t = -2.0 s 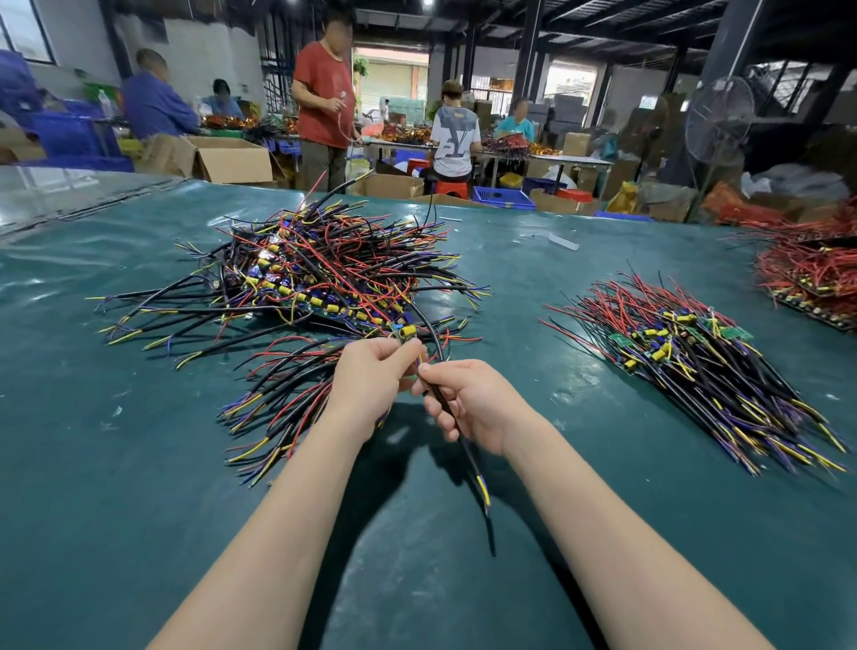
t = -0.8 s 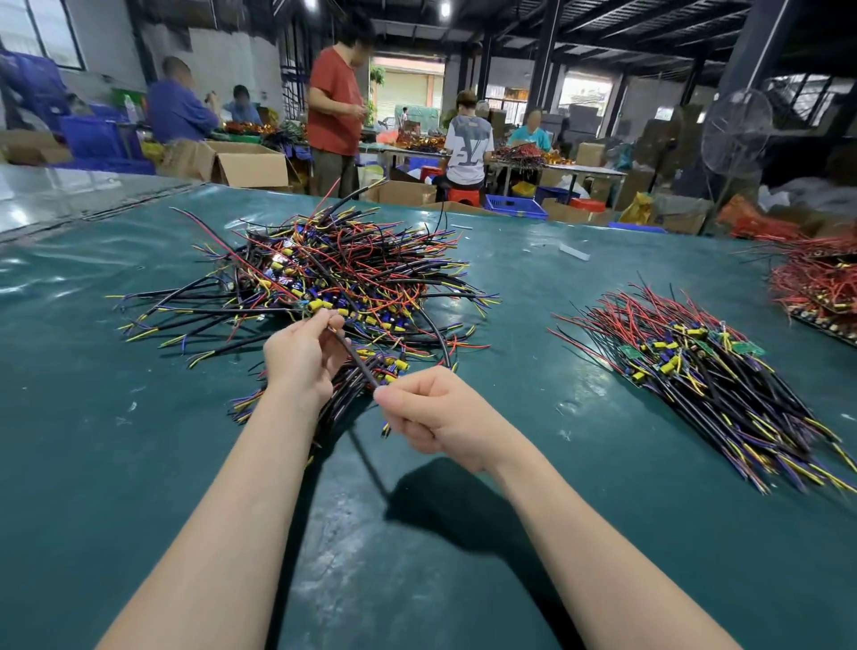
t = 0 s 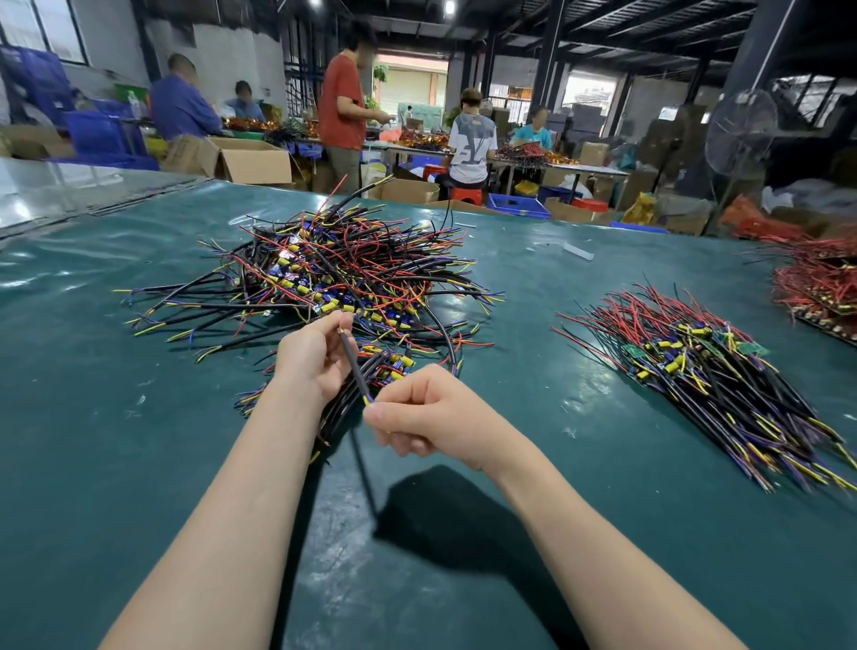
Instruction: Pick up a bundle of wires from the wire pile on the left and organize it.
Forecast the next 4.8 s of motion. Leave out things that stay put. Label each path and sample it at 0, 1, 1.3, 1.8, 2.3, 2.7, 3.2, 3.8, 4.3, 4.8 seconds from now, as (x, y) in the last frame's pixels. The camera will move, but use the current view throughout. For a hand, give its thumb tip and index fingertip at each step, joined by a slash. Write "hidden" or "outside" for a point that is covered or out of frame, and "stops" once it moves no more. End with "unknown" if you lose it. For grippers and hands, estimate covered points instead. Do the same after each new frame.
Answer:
small circuit board with red and black wires: (331, 319) (468, 367) (471, 351) (475, 379) (493, 375) (514, 394) (491, 346) (411, 329) (418, 339) (391, 323)
left hand: (343, 311)/(350, 313) (472, 378)/(474, 396) (465, 354)/(472, 377) (475, 392)/(473, 404) (481, 386)/(485, 408) (501, 412)/(509, 435) (484, 368)/(496, 383) (424, 325)/(432, 344) (434, 339)/(435, 345) (396, 315)/(401, 319)
right hand: (362, 411)/(383, 441) (458, 347)/(461, 362) (471, 334)/(467, 354) (473, 363)/(474, 352) (512, 344)/(516, 344) (568, 345)/(582, 347) (605, 342)/(570, 349) (419, 386)/(429, 400) (428, 380)/(419, 376) (423, 380)/(416, 395)

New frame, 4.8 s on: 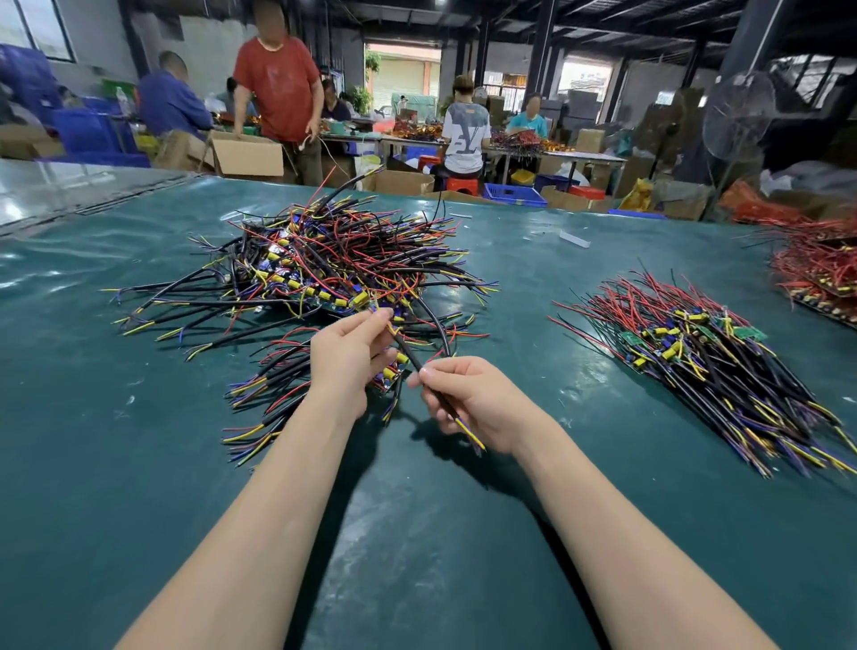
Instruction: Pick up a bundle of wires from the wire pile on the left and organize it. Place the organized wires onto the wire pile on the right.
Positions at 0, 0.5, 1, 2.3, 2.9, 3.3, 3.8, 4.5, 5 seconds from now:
small circuit board with red and black wires: (382, 318) (364, 310) (344, 313) (484, 385) (497, 395) (523, 427) (427, 359) (683, 281) (703, 325)
left hand: (387, 309)/(392, 313) (373, 307)/(379, 312) (351, 310)/(355, 310) (482, 413)/(484, 424) (500, 421)/(506, 428) (521, 450)/(524, 462) (431, 349)/(440, 357) (461, 363)/(467, 373) (464, 372)/(475, 375)
right hand: (415, 374)/(409, 390) (404, 386)/(402, 409) (382, 431)/(426, 445) (467, 366)/(472, 367) (510, 357)/(513, 366) (590, 344)/(579, 350) (430, 380)/(433, 387) (692, 316)/(697, 316) (721, 363)/(714, 359)

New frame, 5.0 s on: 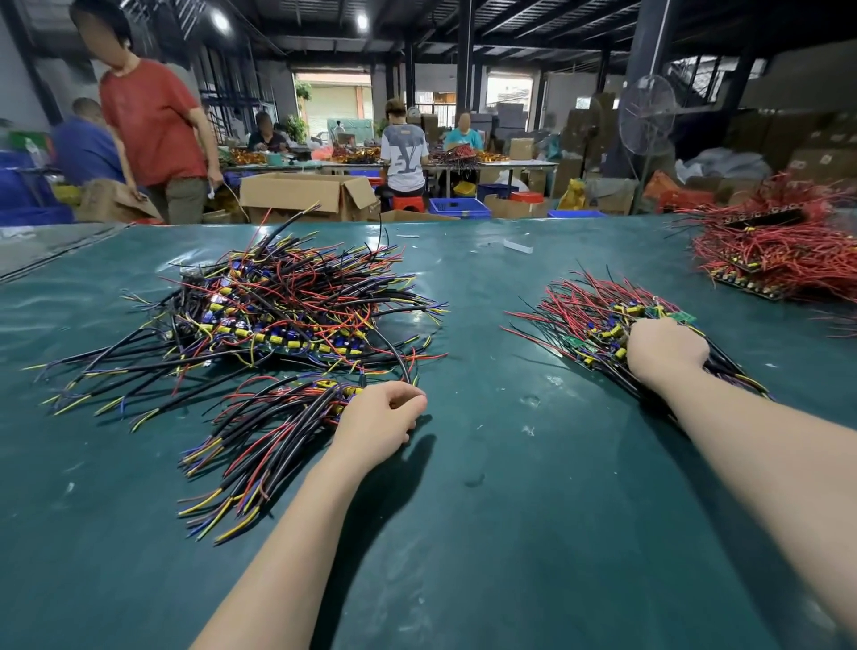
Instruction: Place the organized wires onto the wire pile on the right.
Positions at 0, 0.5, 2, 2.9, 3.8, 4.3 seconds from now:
small circuit board with red and black wires: (404, 378) (404, 378) (356, 396) (399, 391) (399, 418) (398, 418)
left hand: (422, 396)/(432, 397) (381, 398)/(383, 370) (358, 365)/(354, 368) (405, 390)/(407, 387) (403, 398)/(411, 411) (402, 403)/(418, 406)
right hand: (655, 348)/(649, 345) (424, 391)/(408, 382) (373, 416)/(354, 399) (404, 378)/(393, 372) (397, 383)/(400, 393) (417, 371)/(413, 367)

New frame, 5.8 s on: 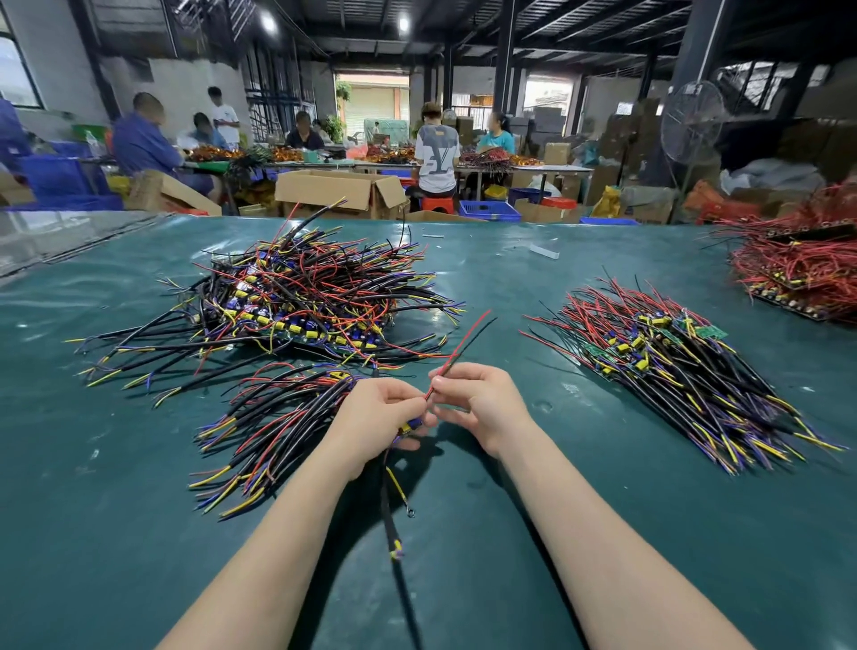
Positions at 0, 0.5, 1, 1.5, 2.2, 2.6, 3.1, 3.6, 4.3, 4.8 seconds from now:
small circuit board with red and black wires: (410, 425) (412, 443) (401, 419) (406, 413) (418, 443) (386, 379) (385, 364) (356, 347) (360, 358) (353, 358)
left hand: (423, 404)/(432, 407) (436, 426)/(438, 431) (416, 396)/(423, 399) (420, 392)/(424, 396) (443, 429)/(441, 431) (379, 354)/(375, 363) (395, 362)/(394, 358) (359, 339)/(349, 338) (393, 356)/(369, 351) (369, 359)/(350, 357)
right hand: (429, 382)/(429, 377) (481, 349)/(478, 358) (469, 343)/(462, 357) (414, 382)/(424, 375) (504, 347)/(501, 352) (377, 403)/(385, 427) (385, 391)/(387, 412) (400, 375)/(414, 394) (404, 399)/(383, 385) (385, 393)/(369, 394)

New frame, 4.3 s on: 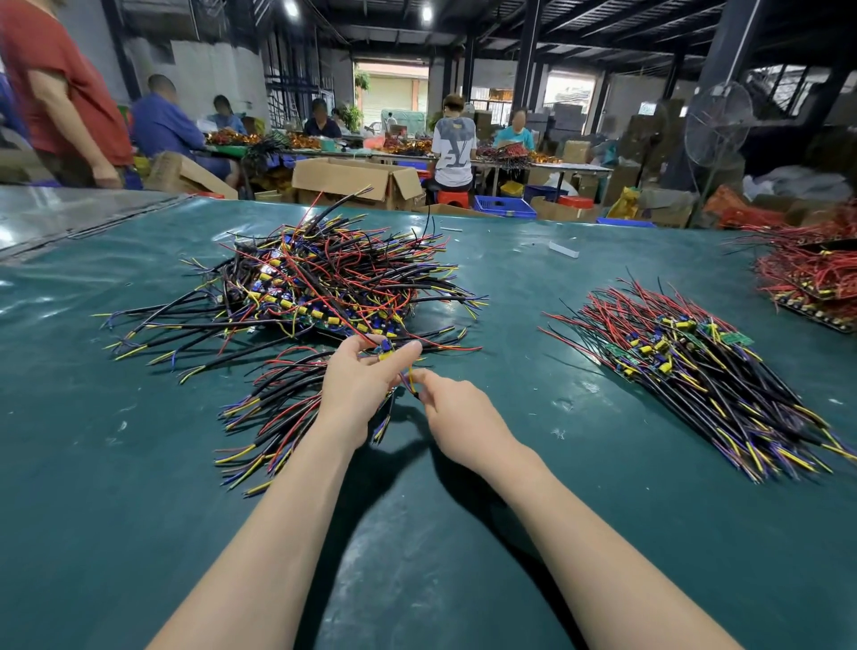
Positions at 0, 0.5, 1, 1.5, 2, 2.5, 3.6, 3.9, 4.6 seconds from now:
small circuit board with red and black wires: (383, 347) (377, 346) (391, 348) (395, 347) (379, 340) (355, 326) (317, 321) stops
left hand: (416, 346)/(392, 341) (392, 349)/(374, 345) (412, 355)/(400, 353) (408, 341)/(408, 355) (391, 346)/(378, 333) (365, 318)/(369, 321) (341, 322)/(334, 320) (335, 324)/(327, 324) (331, 324)/(327, 324)
right hand: (424, 391)/(403, 375) (407, 383)/(391, 383) (403, 369)/(400, 392) (399, 380)/(399, 399) (396, 387)/(385, 399) (393, 381)/(387, 391) (376, 398)/(394, 432) (384, 409)/(410, 439) (352, 431)/(383, 464)

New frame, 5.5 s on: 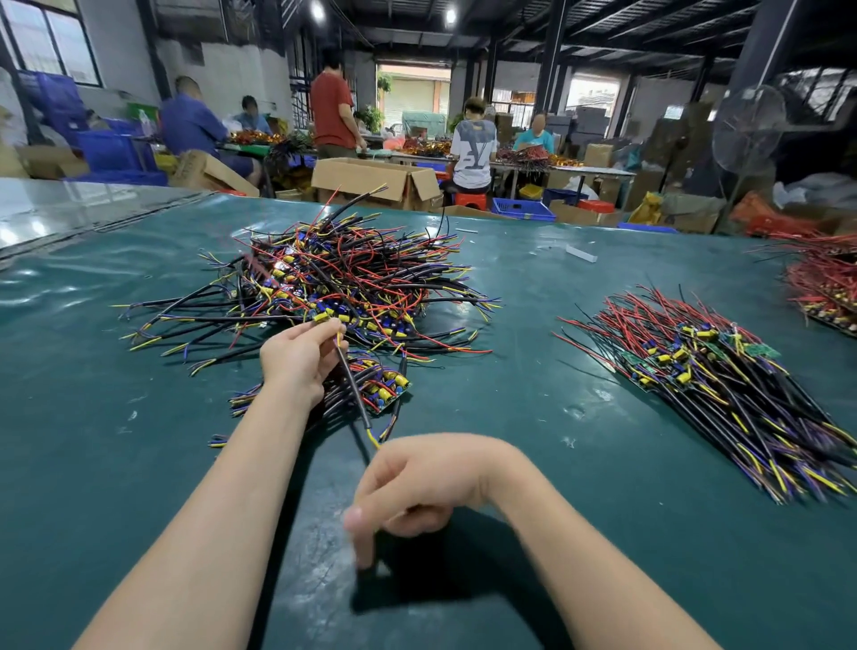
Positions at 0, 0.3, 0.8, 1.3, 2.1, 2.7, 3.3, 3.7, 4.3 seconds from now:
small circuit board with red and black wires: (325, 319) (342, 313) (476, 376) (485, 373) (525, 355) (529, 354) (568, 348) (571, 347) (520, 345)
left hand: (340, 323)/(335, 323) (361, 317)/(359, 313) (456, 401)/(454, 385) (464, 398)/(466, 405) (451, 373)/(450, 395) (468, 395)/(473, 420) (447, 373)/(446, 395) (452, 397)/(461, 428) (478, 358)/(449, 405)
right hand: (345, 522)/(367, 558) (474, 358)/(467, 389) (460, 366)/(466, 382) (456, 383)/(461, 378) (491, 362)/(497, 358) (504, 362)/(511, 359) (538, 343)/(548, 343) (544, 342)/(552, 340) (491, 351)/(495, 347)

